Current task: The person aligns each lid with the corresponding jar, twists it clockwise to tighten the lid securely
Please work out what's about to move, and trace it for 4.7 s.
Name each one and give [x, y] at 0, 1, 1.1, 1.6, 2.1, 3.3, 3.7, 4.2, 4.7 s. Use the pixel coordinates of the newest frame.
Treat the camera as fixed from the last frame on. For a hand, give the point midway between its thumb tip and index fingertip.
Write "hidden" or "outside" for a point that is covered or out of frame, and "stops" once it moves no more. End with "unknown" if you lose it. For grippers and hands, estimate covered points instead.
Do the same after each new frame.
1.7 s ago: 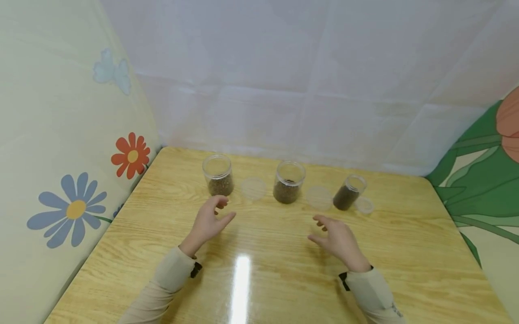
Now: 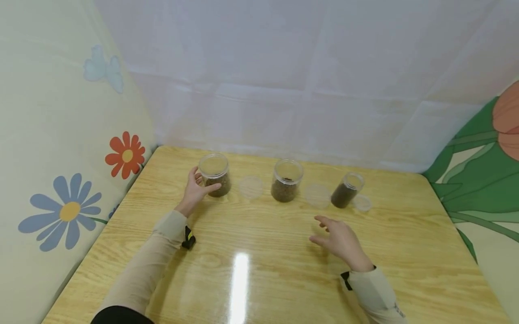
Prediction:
right hand: [316, 229] [312, 230] [311, 229] [305, 226] [291, 216] [260, 202] [253, 199] [248, 193] [244, 186]

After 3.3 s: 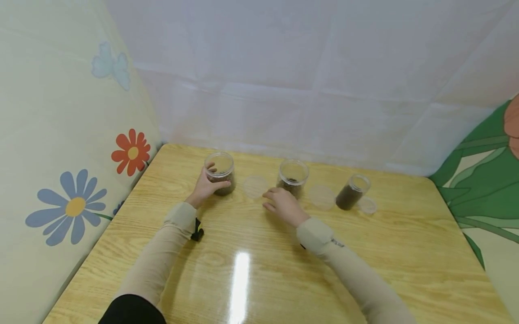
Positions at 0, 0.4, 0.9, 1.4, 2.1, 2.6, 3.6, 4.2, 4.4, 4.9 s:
wide clear jar of coffee beans: hidden hidden [221, 174] [221, 174] [220, 174] [221, 175] [220, 179] [220, 181] stops
right hand: [265, 202] [258, 199] [252, 192] [248, 186] [247, 186] [247, 186] [247, 189] [248, 193] [248, 195] [249, 197]

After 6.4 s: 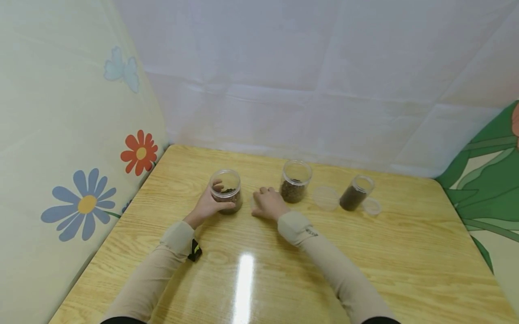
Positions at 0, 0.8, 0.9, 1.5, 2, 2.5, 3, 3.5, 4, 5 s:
wide clear jar of coffee beans: [227, 192] [229, 196] [229, 196] [230, 197] [230, 196] [231, 199] [234, 202] [236, 204] [237, 204] [242, 209]
large translucent round lid: [263, 202] [264, 206] [265, 208] [267, 210] [268, 212] [269, 213] [271, 215] [274, 218] [277, 220] [283, 224]
left hand: [229, 192] [231, 197] [231, 198] [232, 198] [231, 198] [234, 201] [236, 204] [239, 207] [238, 206] [244, 211]
right hand: [254, 204] [256, 210] [257, 211] [259, 213] [260, 215] [261, 216] [263, 218] [266, 221] [269, 224] [275, 229]

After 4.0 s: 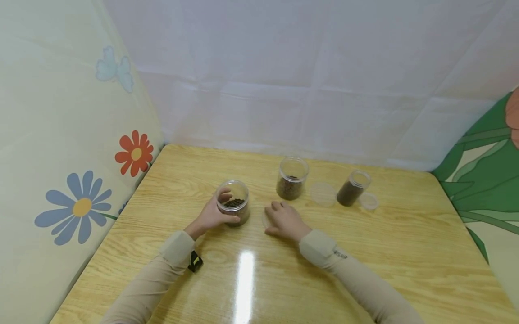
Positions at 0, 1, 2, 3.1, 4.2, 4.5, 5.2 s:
wide clear jar of coffee beans: [234, 202] [239, 208] [246, 211] [247, 212] [259, 217] [261, 218] [266, 220]
large translucent round lid: [275, 218] [281, 221] [288, 224] [296, 227] [301, 229] [302, 230] [305, 232]
left hand: [236, 205] [241, 210] [249, 215] [249, 214] [262, 220] [263, 220] [269, 222]
right hand: [267, 222] [273, 227] [278, 229] [287, 232] [293, 234] [294, 234] [297, 236]

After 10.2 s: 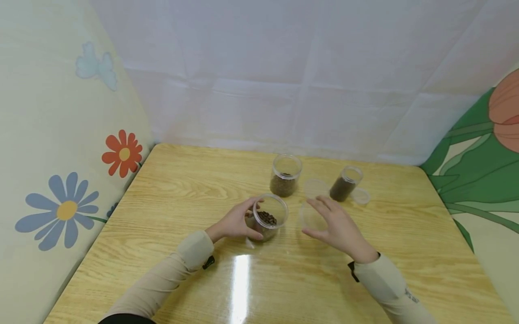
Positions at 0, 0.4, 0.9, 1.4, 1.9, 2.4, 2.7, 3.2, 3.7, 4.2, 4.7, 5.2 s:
large translucent round lid: [313, 217] [312, 215] [308, 214] [300, 213] [294, 212] [289, 212] [287, 212] [284, 213] stops
right hand: [309, 216] [307, 215] [302, 214] [293, 213] [288, 213] [283, 212] [281, 213] stops

